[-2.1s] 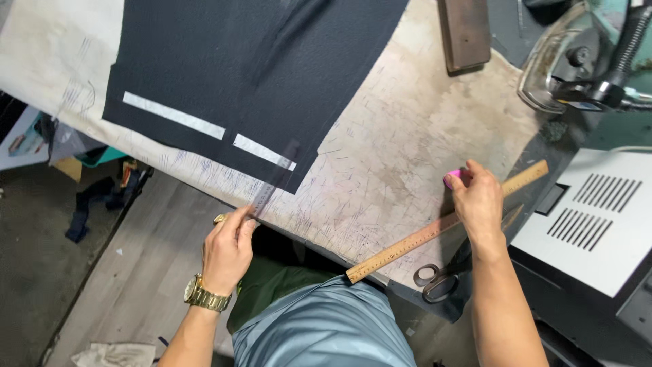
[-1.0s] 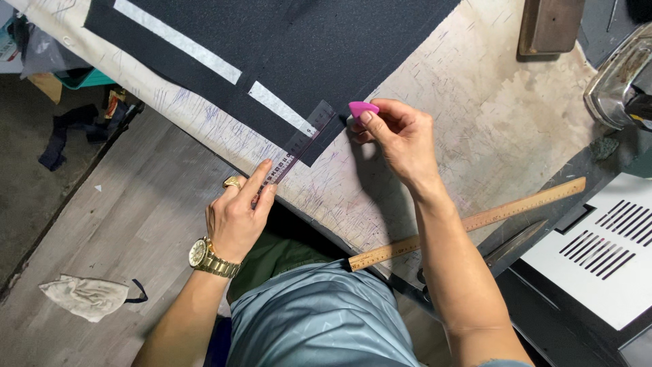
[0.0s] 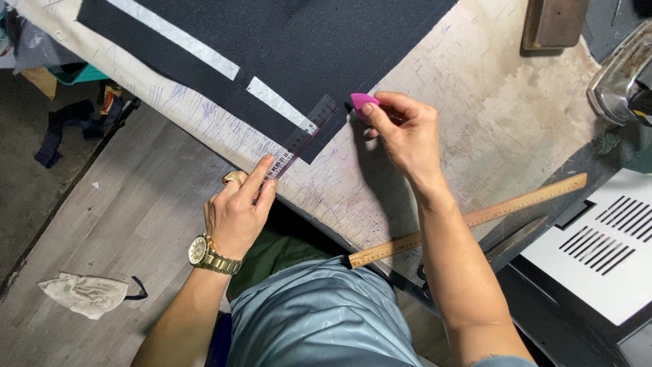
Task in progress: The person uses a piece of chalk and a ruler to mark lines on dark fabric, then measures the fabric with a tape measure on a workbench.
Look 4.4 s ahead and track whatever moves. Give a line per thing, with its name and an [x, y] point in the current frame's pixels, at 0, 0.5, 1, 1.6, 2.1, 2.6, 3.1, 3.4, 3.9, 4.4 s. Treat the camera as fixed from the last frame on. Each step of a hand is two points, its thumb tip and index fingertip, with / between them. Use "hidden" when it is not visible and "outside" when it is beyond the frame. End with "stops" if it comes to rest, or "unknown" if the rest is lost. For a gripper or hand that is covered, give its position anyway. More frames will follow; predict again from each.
clear plastic ruler: [286, 158] [286, 157] [334, 114] [333, 119] [333, 120] [336, 129] [335, 168] [333, 158] [317, 134] [319, 127]
pink tailor's chalk: [364, 102] [344, 100] [382, 119] [359, 104] [349, 100] [380, 142] [412, 163] [420, 184] [314, 189] [296, 201]
left hand: [271, 183]/[272, 157] [271, 183]/[272, 159] [338, 131]/[305, 72] [347, 150]/[335, 103] [345, 151]/[335, 103] [349, 155]/[339, 110] [340, 234]/[318, 257] [288, 222]/[287, 225] [289, 163]/[329, 125] [297, 166]/[335, 122]
right hand: [361, 106]/[366, 98] [347, 105]/[347, 100] [384, 121]/[386, 123] [362, 105]/[361, 105] [353, 101]/[352, 99] [379, 147]/[379, 143] [415, 165]/[412, 169] [423, 187]/[422, 196] [305, 190]/[309, 184] [292, 196]/[290, 198]

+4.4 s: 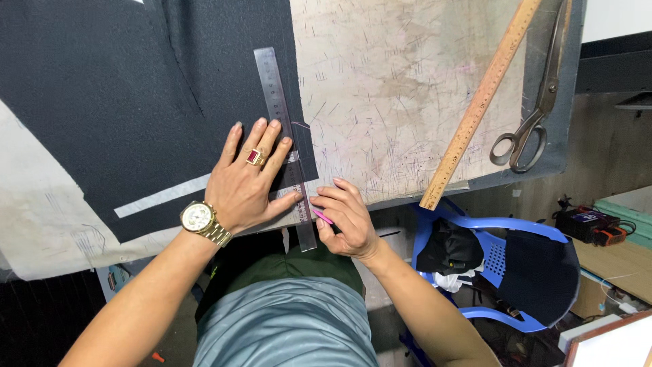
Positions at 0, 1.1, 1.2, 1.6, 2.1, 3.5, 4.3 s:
pink tailor's chalk: [323, 216] [322, 218] [322, 217] [332, 206] [346, 163] [299, 120] [307, 162]
right hand: [316, 217]/[318, 217] [317, 218]/[319, 218] [317, 218]/[318, 218] [331, 209]/[323, 209] [344, 167]/[345, 160] [300, 123]/[301, 115] [309, 168]/[307, 163]

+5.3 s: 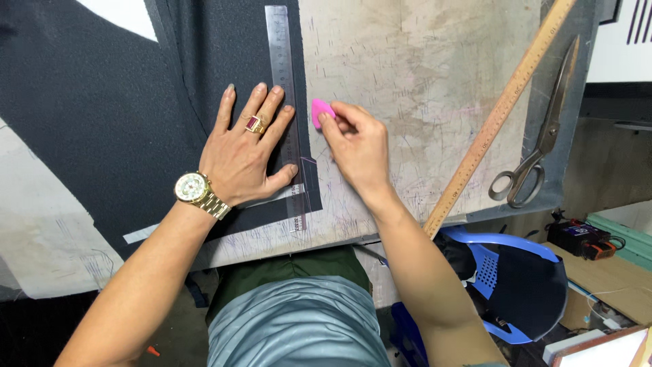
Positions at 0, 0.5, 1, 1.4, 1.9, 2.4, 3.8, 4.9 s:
pink tailor's chalk: [322, 111] [303, 74] [302, 75] [301, 87] [303, 104] [303, 105] [313, 145] [304, 138]
right hand: [313, 117]/[320, 106] [301, 76]/[301, 83] [300, 75]/[300, 81] [299, 88]/[299, 95] [303, 107]/[303, 110] [304, 108]/[301, 112] [314, 148]/[311, 148] [306, 142]/[304, 145]

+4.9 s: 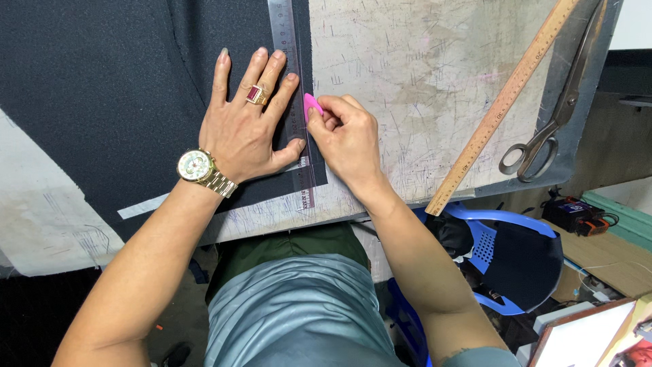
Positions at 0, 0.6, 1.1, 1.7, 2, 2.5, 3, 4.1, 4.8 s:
clear plastic ruler: [293, 97] [292, 98] [292, 108] [306, 146] stops
pink tailor's chalk: hidden hidden [359, 227] [423, 333] [416, 309] [396, 238] [389, 212] [388, 240] [377, 264]
left hand: [302, 141]/[296, 76] [302, 141]/[294, 75] [308, 157]/[294, 88] [320, 194]/[304, 131] [319, 192]/[305, 131] stops
right hand: [313, 110]/[310, 113] [315, 119]/[313, 121] [341, 166]/[339, 161] [349, 168]/[350, 162] [348, 165]/[350, 157] [348, 160]/[350, 154] [348, 159]/[349, 154] [342, 153]/[342, 147] [331, 136]/[330, 131]

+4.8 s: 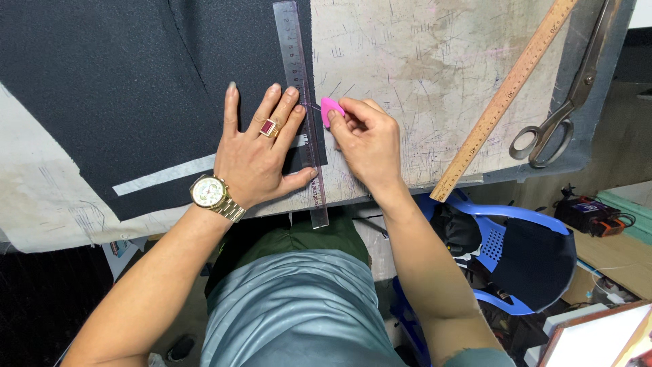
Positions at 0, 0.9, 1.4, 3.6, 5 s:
clear plastic ruler: [304, 118] [304, 112] [305, 111] outside outside
pink tailor's chalk: [331, 110] [319, 119] [328, 175] [459, 111] [459, 111]
dark fabric piece with white interfacing: [165, 55] [165, 55] [165, 55] [128, 25] outside
right hand: [332, 113]/[331, 109] [322, 124]/[327, 141] [329, 181]/[322, 171] [281, 156]/[304, 120] [453, 242]/[455, 251]

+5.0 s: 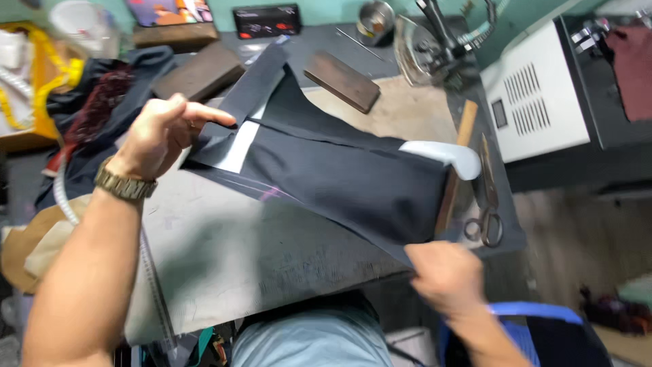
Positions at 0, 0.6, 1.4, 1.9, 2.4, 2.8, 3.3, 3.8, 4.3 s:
clear plastic ruler: [153, 280] [153, 280] [153, 280] [151, 266] [163, 264] [212, 263] [228, 261] [228, 256] [231, 256]
pink tailor's chalk: [422, 213] [422, 213] [422, 213] [422, 213] [422, 213] [414, 214] [353, 240] [240, 244] [228, 241]
dark fabric piece with white interfacing: [331, 168] [278, 153] [268, 140] [254, 162] stops
left hand: [209, 127]/[229, 124] [244, 158]/[237, 140] [240, 264]/[219, 244] [195, 255]/[190, 240] [165, 278]/[150, 283] [205, 273]/[205, 266] [224, 274]/[219, 263] stops
right hand: [419, 266]/[420, 269] [331, 169]/[334, 155] [332, 173]/[335, 156] [284, 261]/[277, 252] [269, 288]/[268, 280] [416, 222]/[413, 209] [351, 236]/[351, 240] [244, 247]/[245, 243] [231, 241]/[231, 237]

